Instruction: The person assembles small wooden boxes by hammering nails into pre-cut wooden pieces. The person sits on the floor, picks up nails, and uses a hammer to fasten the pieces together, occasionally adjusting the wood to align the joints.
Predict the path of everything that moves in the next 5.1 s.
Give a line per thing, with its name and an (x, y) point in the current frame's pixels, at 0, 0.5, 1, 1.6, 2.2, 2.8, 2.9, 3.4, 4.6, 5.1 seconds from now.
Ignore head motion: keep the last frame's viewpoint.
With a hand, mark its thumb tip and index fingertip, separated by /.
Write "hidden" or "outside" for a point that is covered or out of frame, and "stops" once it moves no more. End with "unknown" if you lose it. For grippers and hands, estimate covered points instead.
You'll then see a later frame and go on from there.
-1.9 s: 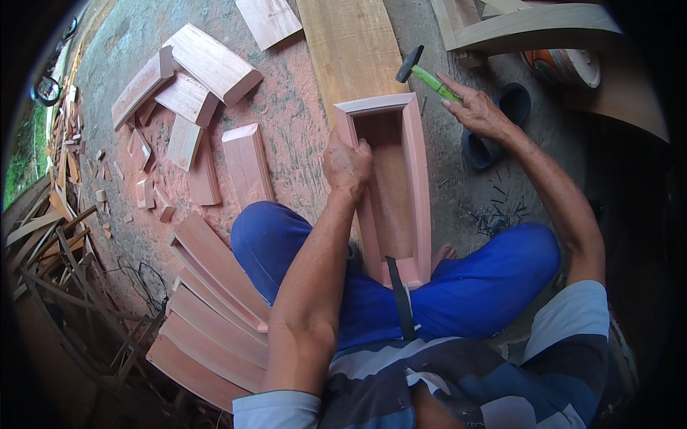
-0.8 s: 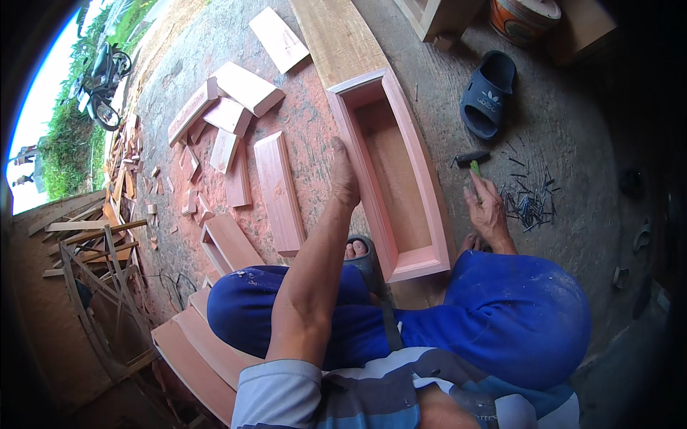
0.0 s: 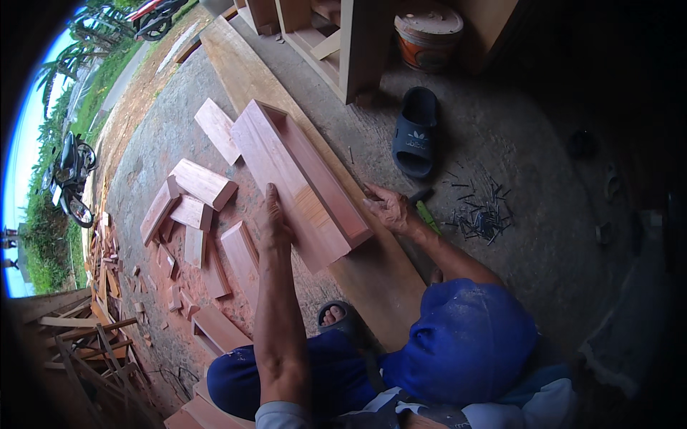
pink wooden box frame: (301, 184) (287, 160) (287, 160) (287, 160) (287, 160) (287, 160) (287, 160) (287, 160) (297, 155) (296, 158)
green-handled hammer: (426, 213) (426, 213) (426, 213) (420, 210) (418, 214) (341, 203) (335, 196) (328, 200) (353, 168) (347, 202)
small metal nail: hidden (497, 210) (442, 212) (318, 191) (320, 204) (302, 226) (303, 226) (303, 227) (288, 241) (288, 241)
left hand: (269, 183)/(277, 186) (244, 159)/(233, 159) (436, 222)/(442, 203) (307, 217)/(309, 210) (327, 205)/(327, 200) (334, 202)/(332, 195) (336, 202)/(333, 196) (337, 207)/(334, 201) (317, 177)/(302, 190) (317, 178)/(301, 189)
right hand: (367, 201)/(367, 183) (491, 214)/(492, 211) (457, 215)/(458, 211) (418, 222)/(418, 203) (428, 224)/(423, 207) (403, 220)/(375, 190) (400, 216)/(368, 187) (394, 218)/(359, 183) (391, 217)/(376, 168) (393, 210)/(368, 175)

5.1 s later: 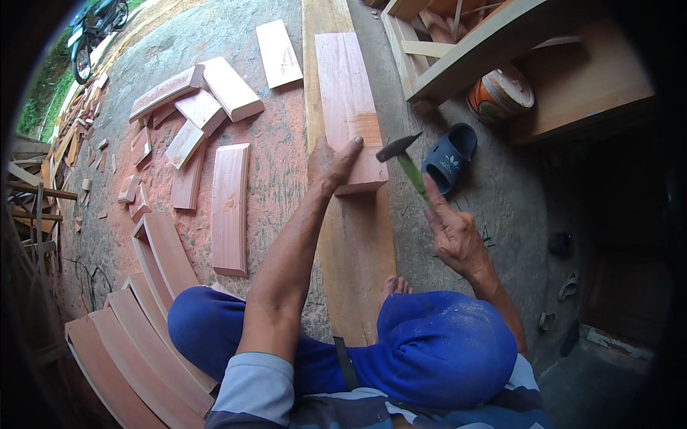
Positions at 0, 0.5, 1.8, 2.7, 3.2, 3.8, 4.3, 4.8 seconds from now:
pink wooden box frame: (350, 112) (335, 112) (336, 101) stops
green-handled hammer: (411, 172) (550, 196) (384, 252) (384, 252) (384, 252) (387, 228) (360, 152) (361, 119)
small metal nail: hidden hidden (457, 233) (456, 228) (374, 167) (330, 155) stops
left hand: (360, 140)/(332, 142) (346, 143)/(319, 147) (314, 145)/(311, 136) (387, 179)/(391, 169) (367, 173)/(369, 171) (328, 158)/(333, 153) stops
right hand: (432, 202)/(432, 162) (450, 210)/(485, 167) (459, 237)/(459, 233) (454, 227)/(455, 231) (388, 202)/(391, 197) (390, 247)/(393, 239) (389, 192)/(381, 151) (395, 169)/(386, 123)

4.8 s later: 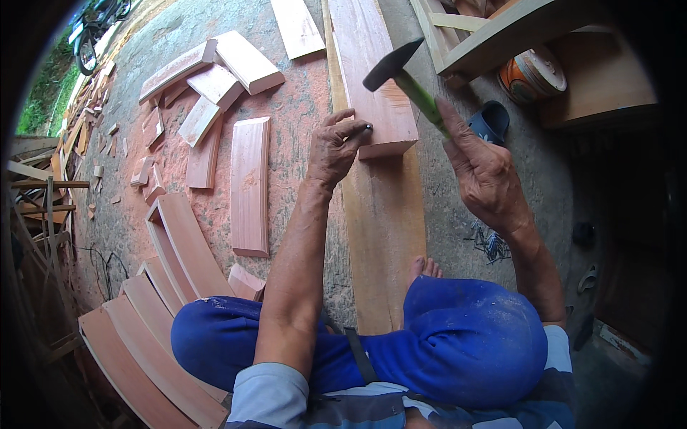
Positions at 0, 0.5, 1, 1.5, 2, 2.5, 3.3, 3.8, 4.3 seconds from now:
pink wooden box frame: (371, 75) (372, 72) (366, 76) (368, 74) (375, 74) (367, 74) (346, 89) (364, 94) (363, 85)
green-handled hammer: (415, 92) (409, 123) (466, 48) (612, 185) (394, 151) (405, 188) (404, 222) (412, 236) (412, 236)
left hand: (365, 135)/(368, 125) (362, 100)/(364, 113) (353, 103)/(356, 124) (356, 104)/(360, 125) (366, 97)/(367, 117) (367, 107)/(373, 113) (243, 107)/(259, 109) (316, 146)/(324, 145) (338, 129)/(332, 118)
right hand: (445, 150)/(439, 99) (438, 167)/(435, 122) (488, 135)/(498, 67) (487, 169)/(479, 114) (425, 192)/(418, 173) (422, 224)/(420, 187) (413, 247)/(414, 227) (373, 143)/(390, 109) (394, 125)/(403, 107)

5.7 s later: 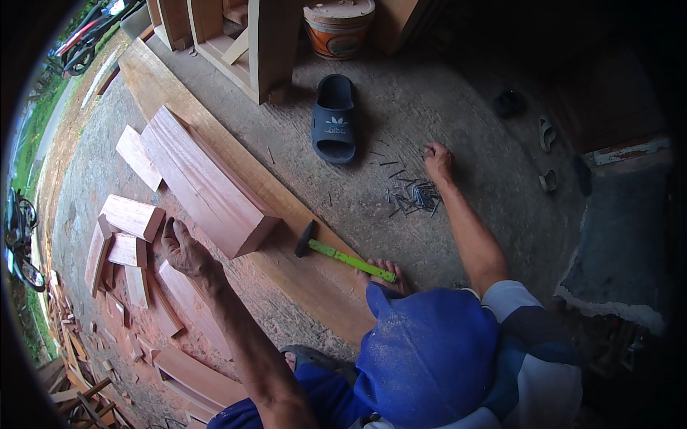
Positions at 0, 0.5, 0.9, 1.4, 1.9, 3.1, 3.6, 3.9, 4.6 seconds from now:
green-handled hammer: (339, 255) (339, 255) (339, 255) (339, 255) (330, 241) (265, 196) (383, 103) (232, 98) (245, 205)
small metal nail: (427, 149) (420, 145) (316, 184) (210, 207) (241, 218) (244, 220) (241, 226) stops
left hand: (173, 223)/(170, 217) (176, 219)/(173, 212) (272, 185)/(270, 178) (227, 199)/(229, 191) (254, 213)/(251, 208) (261, 211)/(257, 204) (223, 205)/(225, 209) (223, 207)/(225, 211) (228, 198)/(230, 205)
right hand: (426, 148)/(425, 145) (419, 148)/(421, 146) (334, 172)/(330, 171) (267, 197)/(270, 197) (349, 258)/(353, 249) (326, 213)/(290, 190) (331, 197)/(303, 124) (321, 185)/(278, 121) (310, 216)/(270, 191)

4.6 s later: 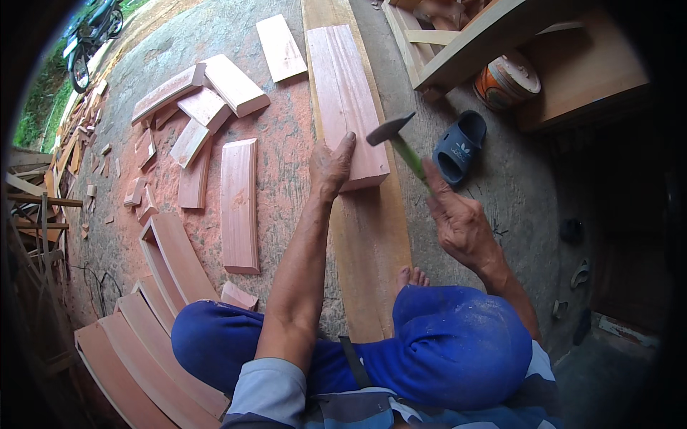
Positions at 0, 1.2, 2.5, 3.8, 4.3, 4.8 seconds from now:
green-handled hammer: (406, 153) (399, 252) (413, 255) (415, 211) (389, 156) (373, 125)
small metal nail: hidden hidden (440, 177) (342, 144) stops
left hand: (351, 137)/(340, 143) (335, 124)/(336, 126) (423, 186)/(426, 181) (338, 147)/(338, 144) stops
right hand: (434, 201)/(428, 160) (419, 264)/(417, 252) (441, 181)/(442, 172) (415, 230)/(414, 210) (414, 193)/(408, 153) (409, 174)/(398, 130)

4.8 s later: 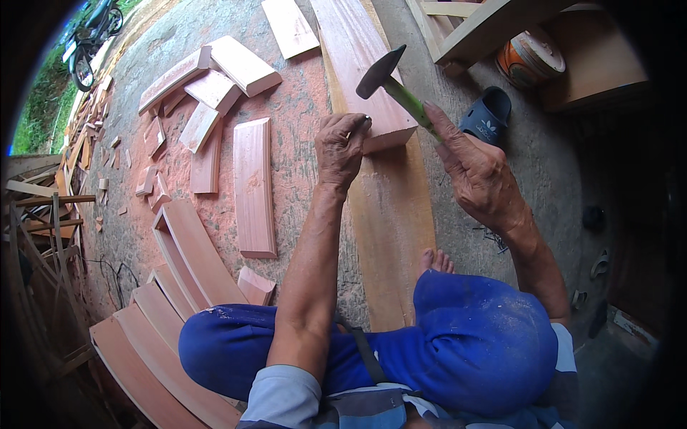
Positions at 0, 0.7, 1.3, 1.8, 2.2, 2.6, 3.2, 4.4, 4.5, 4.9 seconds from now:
pink wooden box frame: (363, 69) (363, 69) (363, 69) (368, 65) (376, 65) (375, 64) (358, 70) (366, 78) (359, 89) (359, 107)
green-handled hammer: (401, 97) (392, 114) (428, 52) (406, 118) (400, 120) (406, 121) (608, 143) (408, 231) (409, 231) (414, 237)
left hand: (366, 125)/(365, 119) (371, 123)/(369, 119) (369, 125)/(367, 120) (365, 96)/(368, 122) (372, 96)/(372, 127) (370, 96)/(372, 125) (359, 103)/(363, 130) (359, 93)/(356, 85) (345, 105)/(346, 95) (366, 133)/(355, 88)
right hand: (440, 152)/(428, 103) (435, 153)/(416, 109) (444, 135)/(436, 71) (443, 160)/(432, 116) (446, 145)/(433, 99) (453, 141)/(444, 93) (498, 140)/(517, 72) (420, 257)/(420, 233) (425, 255)/(422, 234) (434, 108)/(432, 87)

